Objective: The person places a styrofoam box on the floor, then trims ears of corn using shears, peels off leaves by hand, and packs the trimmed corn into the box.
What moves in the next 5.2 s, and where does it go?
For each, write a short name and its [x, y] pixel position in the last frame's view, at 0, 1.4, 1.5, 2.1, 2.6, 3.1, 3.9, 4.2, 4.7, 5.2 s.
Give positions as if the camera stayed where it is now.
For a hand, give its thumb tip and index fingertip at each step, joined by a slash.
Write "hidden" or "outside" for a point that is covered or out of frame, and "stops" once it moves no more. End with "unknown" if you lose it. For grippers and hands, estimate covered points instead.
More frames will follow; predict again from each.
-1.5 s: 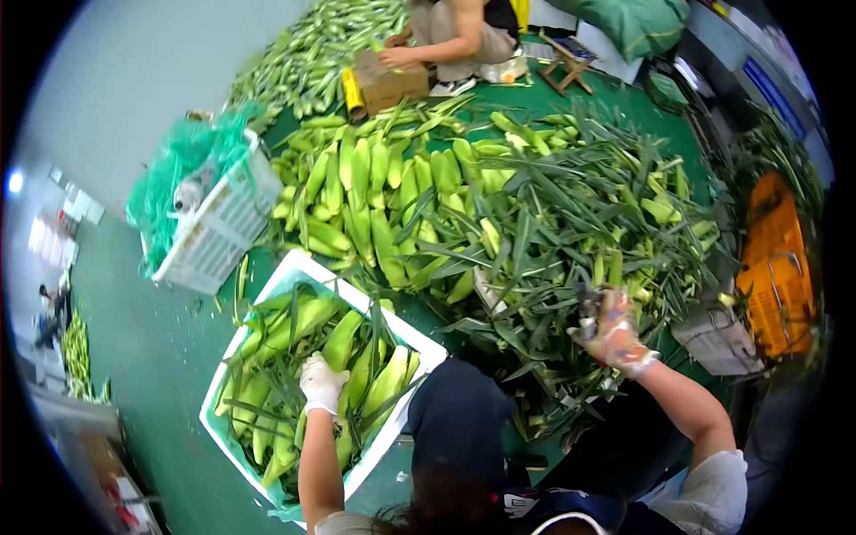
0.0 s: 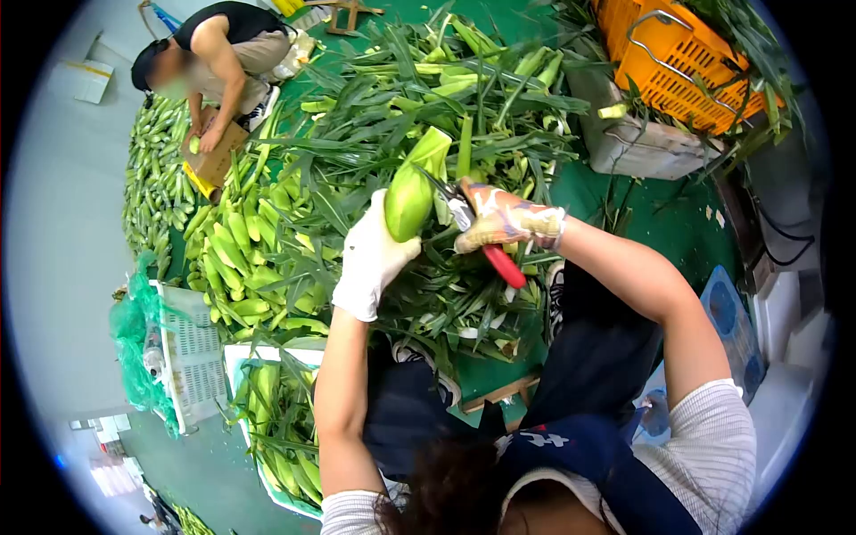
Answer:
red-handled shears: [468, 223] [462, 221] [459, 209] [431, 232] [444, 235] [462, 187] [457, 181] [450, 168] [442, 193] [402, 288]
ear of corn: [411, 197] [398, 221] [382, 224] [360, 241] [373, 229] [342, 273] [260, 215] stops
ear of corn: hidden hidden hidden hidden hidden hidden [277, 475] [277, 475] [254, 458] [221, 233]
left hand: [415, 239]/[390, 194] [303, 196]/[336, 189] [286, 207]/[323, 196] [265, 200]/[287, 211] [380, 248]/[356, 212] [339, 267]/[335, 230] [223, 253]/[233, 242] [275, 457]/[276, 461] [276, 450]/[251, 453] [175, 256]/[190, 245]
right hand: [460, 248]/[468, 206] [431, 251]/[442, 193] [423, 232]/[441, 185] [405, 263]/[419, 209] [438, 270]/[437, 227] [443, 222]/[454, 223] [475, 200]/[458, 160] [467, 186]/[450, 149] [428, 207]/[424, 168] [398, 315]/[403, 257]

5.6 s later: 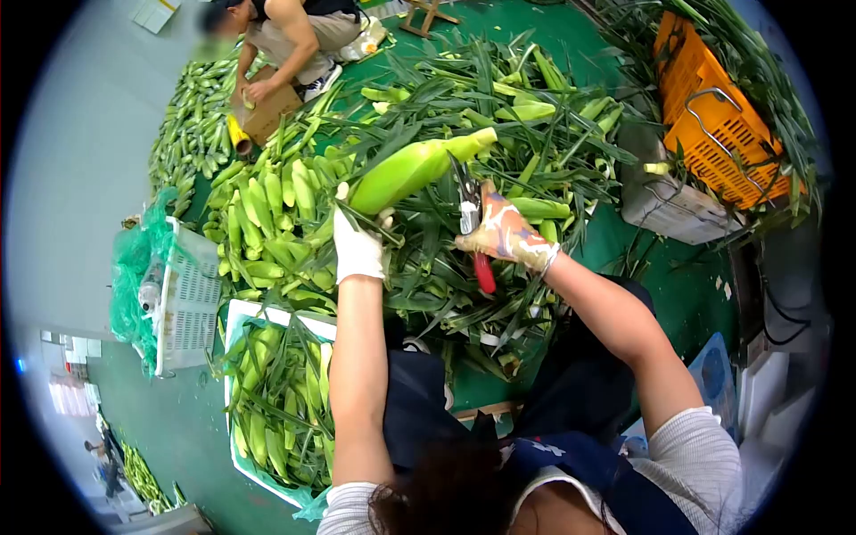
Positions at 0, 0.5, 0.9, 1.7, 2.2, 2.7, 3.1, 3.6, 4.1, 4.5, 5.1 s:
red-handled shears: [469, 219] [492, 222] [530, 202] [614, 113] [447, 204] [457, 188] [506, 143] [441, 236] [491, 251] [504, 235] [529, 155]
ear of corn: [399, 175] [402, 177] [400, 208] [335, 210] [422, 231] [439, 246] [361, 210] [396, 231] [408, 223] [407, 263] [302, 167]
left hand: [340, 185]/[364, 188] [334, 192]/[351, 191] [321, 188]/[330, 190] [269, 208]/[288, 213] [395, 173]/[393, 202] [406, 181]/[407, 211] [258, 207]/[282, 218] [345, 160]/[356, 175] [430, 240]/[415, 214] [442, 262]/[429, 227] [269, 171]/[274, 165]
right hand: [457, 242]/[480, 203] [486, 234]/[506, 206] [508, 224]/[533, 185] [561, 112]/[583, 106] [433, 231]/[459, 190] [442, 208]/[460, 190] [507, 144]/[520, 133] [427, 259]/[446, 213] [485, 282]/[491, 233] [497, 258]/[504, 257] [513, 172]/[530, 134]

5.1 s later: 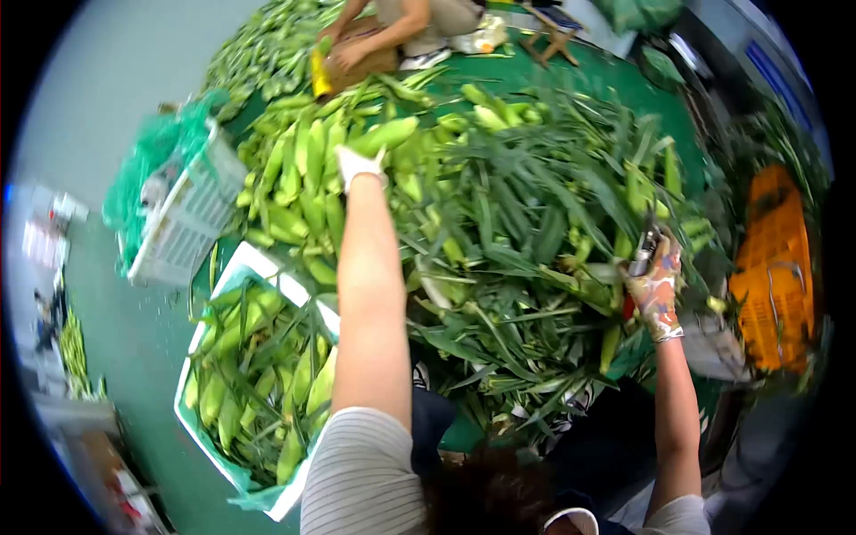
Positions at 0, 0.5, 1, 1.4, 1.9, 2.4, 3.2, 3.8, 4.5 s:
red-handled shears: [643, 254] [569, 273] [591, 286] [573, 360] [552, 318] [560, 316] [601, 314] [657, 283] [621, 345]
ear of corn: [383, 136] [370, 156] stops
ear of corn: hidden [244, 404] [250, 428] [198, 308] [475, 219] [480, 249] [462, 215] [518, 236] [512, 285]
left hand: [357, 126]/[362, 122] [205, 380]/[208, 381] [251, 401]/[237, 385] [172, 246]/[164, 240] [408, 186]/[432, 189] [428, 217]/[441, 222] [395, 177]/[397, 188] [436, 208]/[453, 213] [550, 202]/[531, 206]
right hand: [621, 262]/[654, 235] [567, 275]/[575, 248] [578, 298]/[604, 248] [542, 377]/[574, 326] [535, 324]/[586, 278] [555, 308]/[578, 277] [595, 319]/[607, 306] [623, 299]/[625, 284] [595, 376]/[616, 338]

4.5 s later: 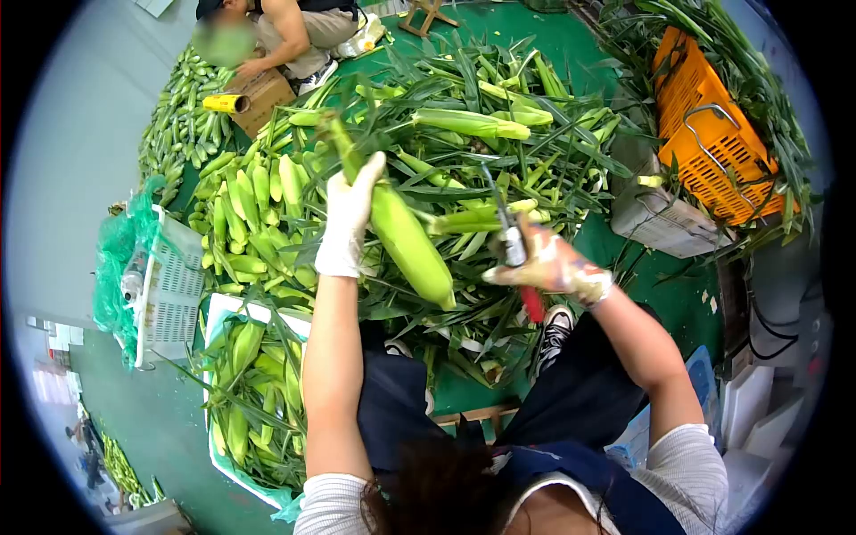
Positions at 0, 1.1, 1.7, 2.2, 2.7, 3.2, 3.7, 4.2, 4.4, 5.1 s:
red-handled shears: [514, 246] [476, 249] [488, 245] [474, 270] [487, 165] [459, 249] [485, 210] [482, 209] [464, 275] [486, 231]
ear of corn: [401, 234] [390, 236] [404, 260] [395, 270] [297, 180] [283, 159] [290, 180] stops
ear of corn: hidden hidden hidden hidden hidden hidden [227, 427] [245, 350] [243, 371] [402, 203]
left hand: [377, 155]/[376, 165] [416, 229]/[400, 213] [432, 234]/[442, 233] [381, 235]/[432, 236] [254, 167]/[268, 160] [240, 178]/[251, 176] [230, 428]/[233, 429] [249, 374]/[237, 369] [252, 396]/[229, 384] [374, 256]/[360, 194]
right hand: [493, 282]/[512, 243] [467, 275]/[472, 235] [478, 263]/[487, 256] [462, 304]/[464, 274] [468, 177]/[492, 134] [462, 250]/[458, 215] [477, 223]/[465, 177] [459, 237]/[472, 169] [455, 300]/[449, 239] [463, 259]/[475, 227]

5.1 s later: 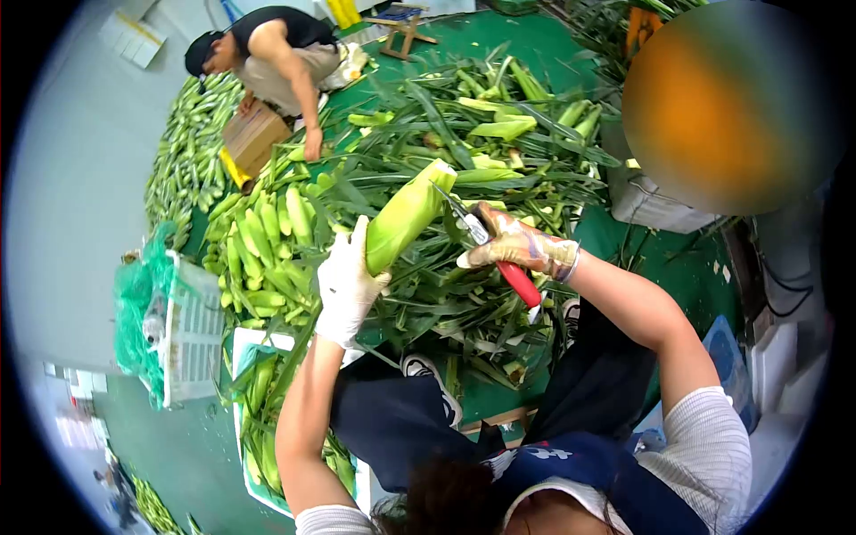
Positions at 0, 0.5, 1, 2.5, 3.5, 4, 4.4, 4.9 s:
red-handled shears: [480, 234] [505, 231] [538, 185] [483, 173] [487, 248] [537, 211] [521, 250] [505, 270]
ear of corn: [401, 221] [432, 210] [449, 207] [384, 243] [406, 249] [426, 262] [445, 282] [440, 250]
left hand: [383, 272]/[362, 217] [409, 254]/[407, 197] [409, 233]/[432, 184] [316, 203]/[330, 207] [424, 249]/[408, 215] [446, 261]/[456, 228] [448, 267]/[484, 257] [421, 213]/[446, 206]
right hand: [461, 263]/[471, 233] [514, 243]/[518, 232] [523, 211]/[542, 170] [476, 191]/[487, 158] [482, 273]/[492, 234] [523, 236]/[525, 243] [522, 281]/[502, 266] [489, 295]/[495, 268]

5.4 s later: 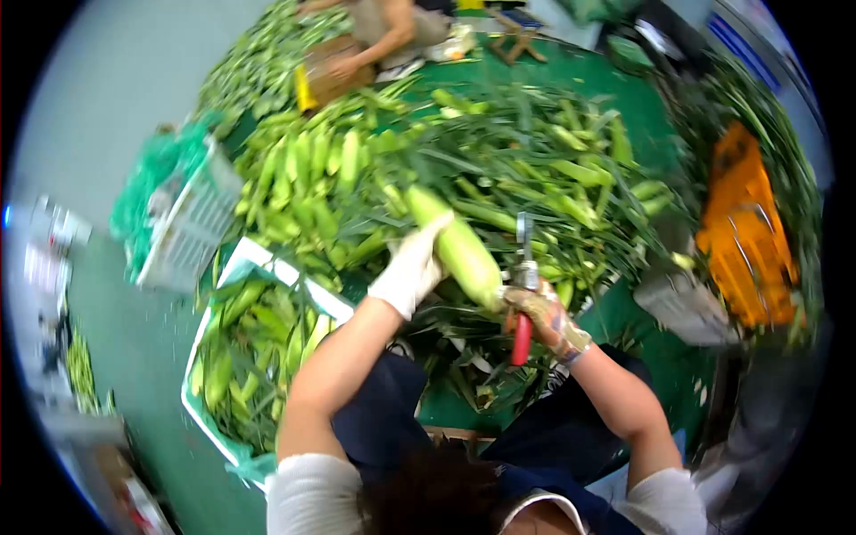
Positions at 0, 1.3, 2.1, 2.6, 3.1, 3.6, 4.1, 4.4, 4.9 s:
red-handled shears: [526, 278] [508, 304] [473, 288] [517, 277] [521, 278] [544, 296] [538, 310] [515, 285] [527, 242]
ear of corn: [457, 249] [350, 161] stops
ear of corn: hidden [210, 365] [398, 181] [410, 205] [458, 253] [474, 280] [458, 241] [482, 253] [460, 252]
left hand: [439, 208]/[446, 209] [218, 372]/[205, 365] [330, 156]/[355, 144] [430, 179]/[414, 167] [486, 258]/[480, 233] [495, 291]/[493, 256] [475, 229]/[474, 207] [486, 207]/[487, 199] [488, 258]/[472, 239]
right hand: [501, 294]/[508, 283] [490, 301]/[497, 288] [450, 305]/[487, 262] [491, 299]/[511, 278] [507, 299]/[532, 265] [534, 315]/[541, 292] [525, 334]/[535, 299] [499, 308]/[511, 277] [512, 250]/[544, 221]

